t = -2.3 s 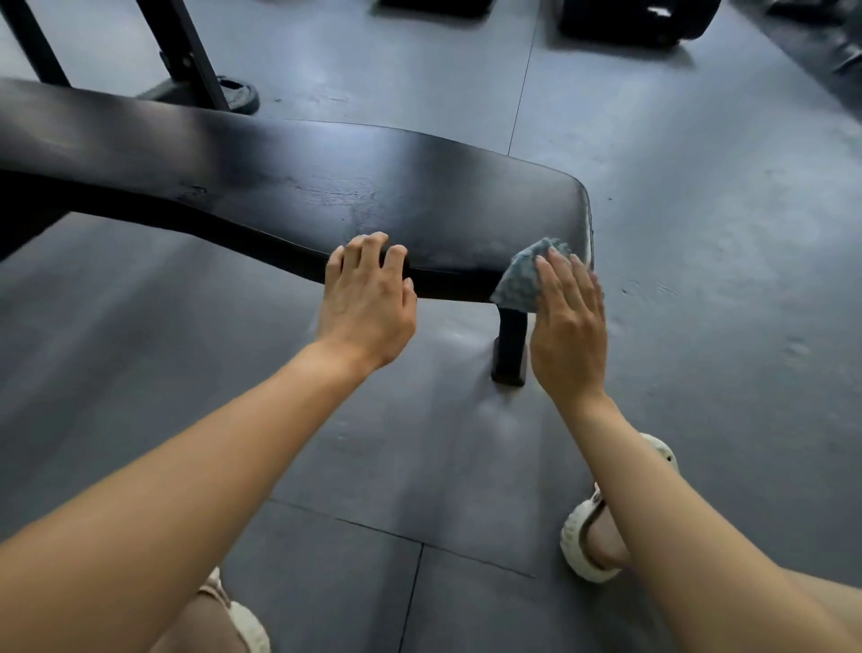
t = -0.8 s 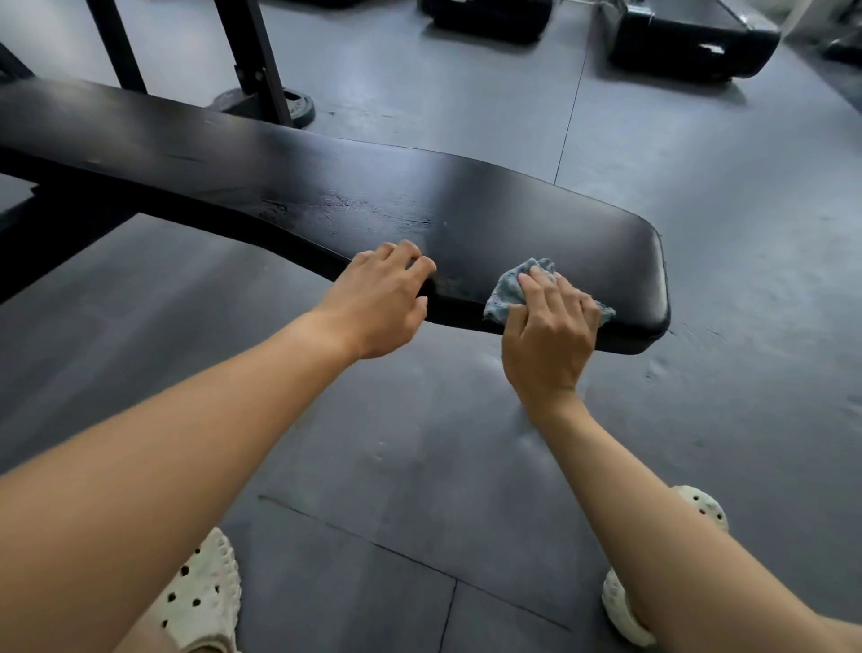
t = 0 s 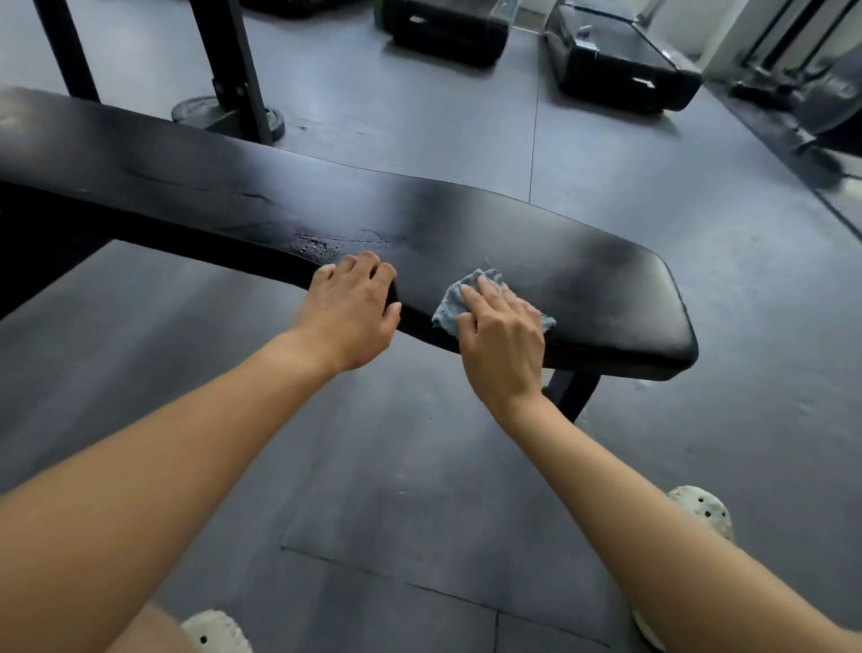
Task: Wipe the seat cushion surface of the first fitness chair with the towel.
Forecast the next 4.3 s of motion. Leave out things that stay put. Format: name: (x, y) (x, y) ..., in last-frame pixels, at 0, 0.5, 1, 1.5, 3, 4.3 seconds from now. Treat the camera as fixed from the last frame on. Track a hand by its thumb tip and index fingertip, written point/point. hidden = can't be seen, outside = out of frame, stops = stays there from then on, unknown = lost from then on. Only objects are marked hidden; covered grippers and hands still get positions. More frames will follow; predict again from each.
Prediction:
small blue-gray towel: (474, 302) (478, 299) (471, 274) (446, 254) (463, 264) (424, 304)
left hand: (396, 303)/(384, 281) (384, 322)/(389, 277) (373, 310)/(387, 286) (325, 281)/(332, 260) (325, 307)/(336, 277) (320, 320)/(337, 278)
right hand: (470, 312)/(467, 292) (474, 320)/(473, 293) (471, 284)/(465, 272) (454, 269)/(448, 241) (475, 279)/(475, 253) (434, 319)/(435, 290)

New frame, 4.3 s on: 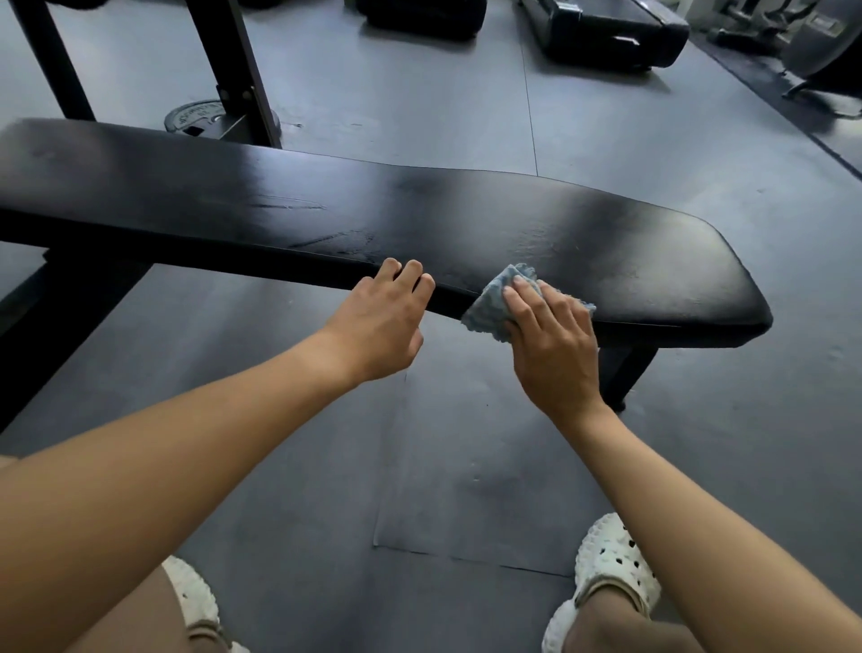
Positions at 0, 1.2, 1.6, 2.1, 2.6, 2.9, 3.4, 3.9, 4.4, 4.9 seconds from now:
small blue-gray towel: (509, 300) (365, 260) (373, 250) (394, 238) (328, 225) (367, 220) (384, 226) (334, 242) (301, 235) (275, 204)
left hand: (410, 327)/(418, 284) (301, 303)/(296, 242) (300, 296)/(298, 254) (301, 276)/(298, 249) (281, 258)/(283, 237) (267, 263)/(265, 242) (268, 271)/(261, 257) (267, 275)/(267, 254) (257, 283)/(268, 231) (182, 241)/(179, 215)
right hand: (521, 314)/(519, 285) (376, 266)/(363, 252) (376, 259)/(372, 243) (398, 251)/(406, 238) (348, 235)/(329, 207) (373, 233)/(367, 208) (396, 235)/(386, 209) (356, 251)/(332, 218) (316, 268)/(284, 226) (283, 219)/(273, 191)

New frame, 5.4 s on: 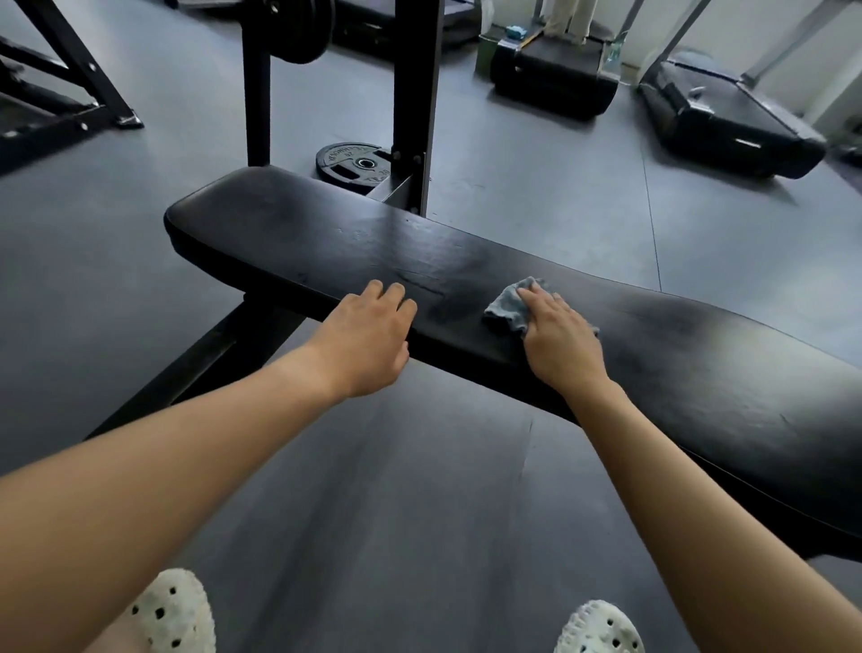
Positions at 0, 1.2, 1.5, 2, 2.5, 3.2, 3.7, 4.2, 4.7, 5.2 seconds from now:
small blue-gray towel: (519, 306) (397, 311) (439, 288) (349, 295) (279, 268) (217, 244) (207, 237) (224, 250) (276, 276) (260, 270)
left hand: (411, 336)/(404, 310) (339, 331)/(347, 297) (339, 336)/(344, 302) (273, 300)/(279, 264) (229, 272)/(232, 242) (170, 264)/(185, 234) (170, 253)/(185, 214) (183, 266)/(202, 218) (194, 258)/(200, 221) (215, 266)/(223, 237)
right hand: (537, 321)/(521, 286) (420, 332)/(388, 290) (445, 302)/(435, 274) (359, 323)/(340, 275) (304, 302)/(261, 248) (230, 282)/(187, 237) (213, 275)/(178, 249) (253, 288)/(213, 269) (302, 304)/(269, 293) (287, 304)/(248, 291)

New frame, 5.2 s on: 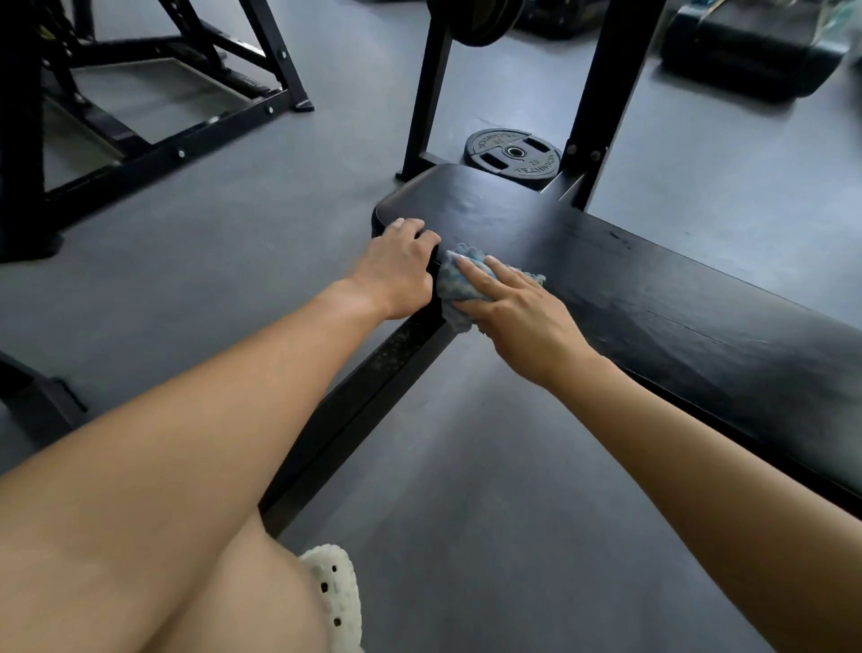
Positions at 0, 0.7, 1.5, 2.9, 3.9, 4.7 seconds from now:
small blue-gray towel: (466, 281) (521, 308) (521, 311) (638, 370) outside outside
left hand: (422, 271)/(428, 240) (487, 290)/(494, 278) (489, 306)/(494, 284) (563, 342)/(561, 315) (709, 475)/(732, 410) (781, 546)/(797, 462)
right hand: (486, 320)/(451, 302) (525, 343)/(500, 331) (532, 350)/(509, 344) (646, 413)/(636, 412) (860, 528)/outside outside

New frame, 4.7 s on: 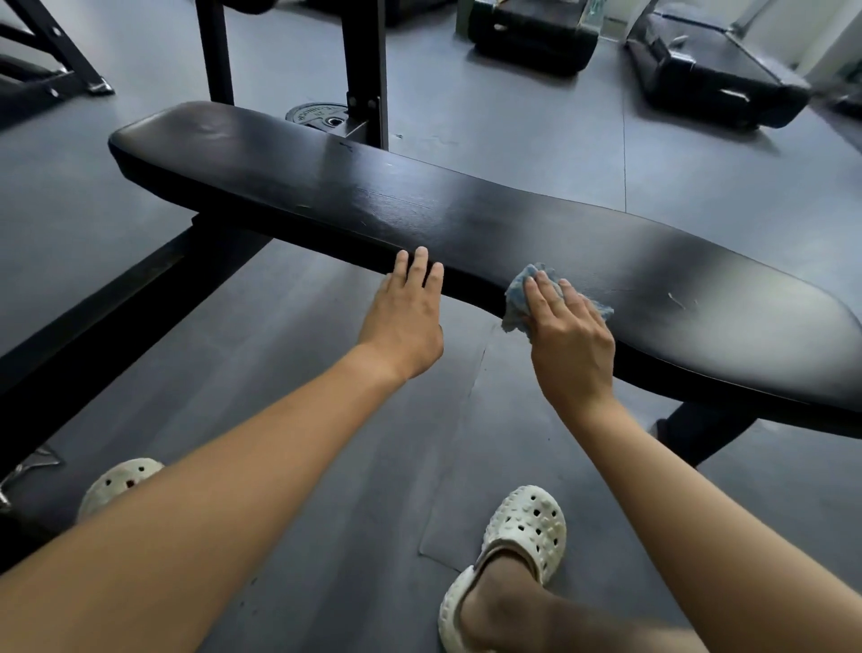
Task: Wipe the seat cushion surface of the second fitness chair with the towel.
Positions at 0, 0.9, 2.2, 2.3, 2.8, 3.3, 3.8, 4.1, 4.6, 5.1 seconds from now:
small blue-gray towel: (533, 296) outside hidden hidden hidden hidden hidden hidden hidden hidden
left hand: (430, 316)/(432, 258) outside unknown
right hand: (543, 318)/(538, 280) (7, 463)/outside unknown

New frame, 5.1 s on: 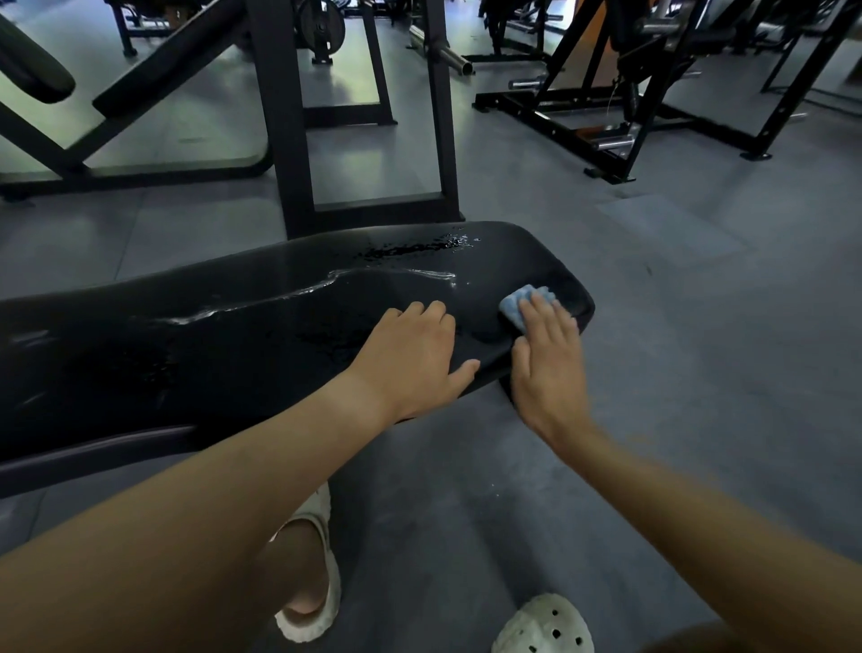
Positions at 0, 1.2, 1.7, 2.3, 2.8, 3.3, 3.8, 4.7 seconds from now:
small blue-gray towel: (527, 304) (521, 278) (446, 293) (417, 284) (467, 269) (515, 269) (443, 308) (428, 264)
left hand: (479, 355)/(441, 335) (465, 362)/(440, 328) (447, 352)/(413, 308) (433, 364)/(407, 313) (440, 364)/(403, 317) (453, 363)/(407, 322) (451, 364)/(406, 321) (407, 297)/(397, 291)
right hand: (525, 338)/(522, 301) (538, 296)/(522, 269) (469, 311)/(447, 284) (431, 303)/(416, 276) (478, 288)/(470, 260) (530, 288)/(514, 266) (466, 330)/(444, 297) (455, 279)/(428, 257)

